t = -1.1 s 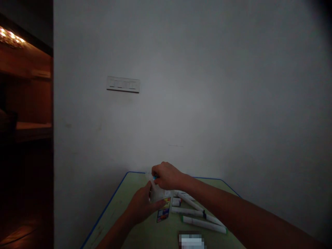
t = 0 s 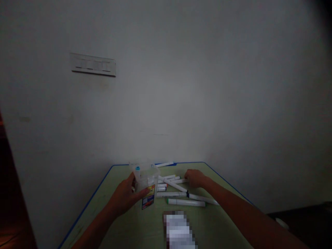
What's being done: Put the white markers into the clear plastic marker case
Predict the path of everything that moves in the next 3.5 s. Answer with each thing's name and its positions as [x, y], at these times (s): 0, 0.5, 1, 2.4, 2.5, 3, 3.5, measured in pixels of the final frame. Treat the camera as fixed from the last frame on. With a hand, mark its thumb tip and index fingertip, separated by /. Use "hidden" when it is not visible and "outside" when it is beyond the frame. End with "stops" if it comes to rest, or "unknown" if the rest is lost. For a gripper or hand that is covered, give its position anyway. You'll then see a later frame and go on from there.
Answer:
white marker with brown cap: [179, 181] [191, 173] [194, 164] [143, 160] [141, 164] [136, 176] [135, 182]
right hand: [191, 182]/[186, 180] [203, 177]/[199, 176] [193, 172]/[188, 172] [149, 157]/[150, 155] [147, 159]/[148, 160] [145, 167]/[144, 166] [145, 173]/[143, 171]

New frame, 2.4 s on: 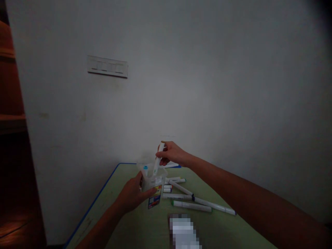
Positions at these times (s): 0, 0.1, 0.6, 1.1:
white marker with brown cap: [158, 159] [156, 162] [150, 174] [150, 180]
right hand: [157, 157]/[158, 155] [155, 159]/[156, 159] [152, 166]/[151, 166] [152, 172]/[150, 170]

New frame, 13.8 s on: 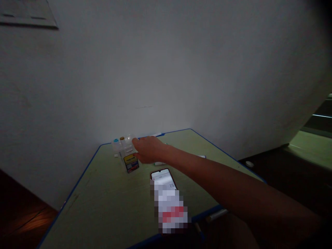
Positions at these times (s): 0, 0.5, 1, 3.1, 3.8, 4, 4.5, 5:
right hand: [136, 154]/[136, 145] [136, 154]/[136, 145] [135, 155]/[136, 148] [155, 195]/[157, 203] [169, 145]/[168, 147] [169, 148]/[169, 151] [168, 151]/[169, 154] [169, 152]/[170, 154]

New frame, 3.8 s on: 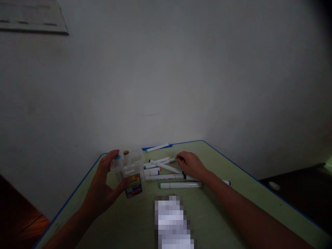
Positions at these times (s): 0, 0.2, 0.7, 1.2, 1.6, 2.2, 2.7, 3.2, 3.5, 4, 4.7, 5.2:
white marker with light blue cap: [121, 169] [122, 167] [121, 167] [123, 166] [123, 166] [124, 164] [124, 166] [127, 163] [125, 166] stops
white marker with brown cap: [128, 165] [129, 164] [128, 164] [130, 163] [130, 163] [130, 162] [130, 163] [134, 160] [135, 162] [138, 162] stops
left hand: [127, 175]/[118, 153] [129, 175]/[119, 152] [127, 173]/[120, 152] [131, 173]/[120, 152] [132, 174]/[118, 154] [133, 173]/[119, 153] [133, 173]/[119, 152] [137, 171]/[125, 152] [134, 173]/[121, 154] stops
right hand: [178, 160]/[177, 162] [178, 165]/[177, 168] [177, 169]/[178, 171] [178, 169]/[179, 172] [180, 168]/[180, 173] [180, 168]/[179, 172] [180, 168]/[180, 172] [180, 168]/[181, 173] [184, 168]/[184, 173] [191, 178]/[189, 177] [187, 173]/[183, 174] [180, 173]/[180, 175]

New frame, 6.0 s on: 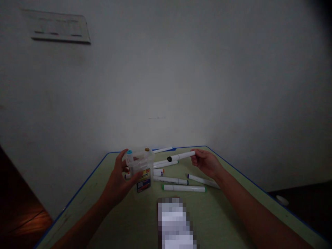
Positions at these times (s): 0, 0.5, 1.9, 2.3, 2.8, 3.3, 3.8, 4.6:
white marker with brown cap: [144, 161] [145, 163] [152, 168] hidden hidden hidden [139, 167] [136, 168]
white marker with black cap: [183, 156] [188, 139] [136, 163] [138, 158] [140, 152] [143, 145] [141, 157] [138, 164]
right hand: [193, 149]/[190, 153] [191, 154]/[191, 151] [138, 154]/[136, 154] [137, 163]/[143, 157] [141, 155]/[138, 155] [146, 129]/[145, 130] [142, 148]/[139, 148] [140, 155]/[135, 156]

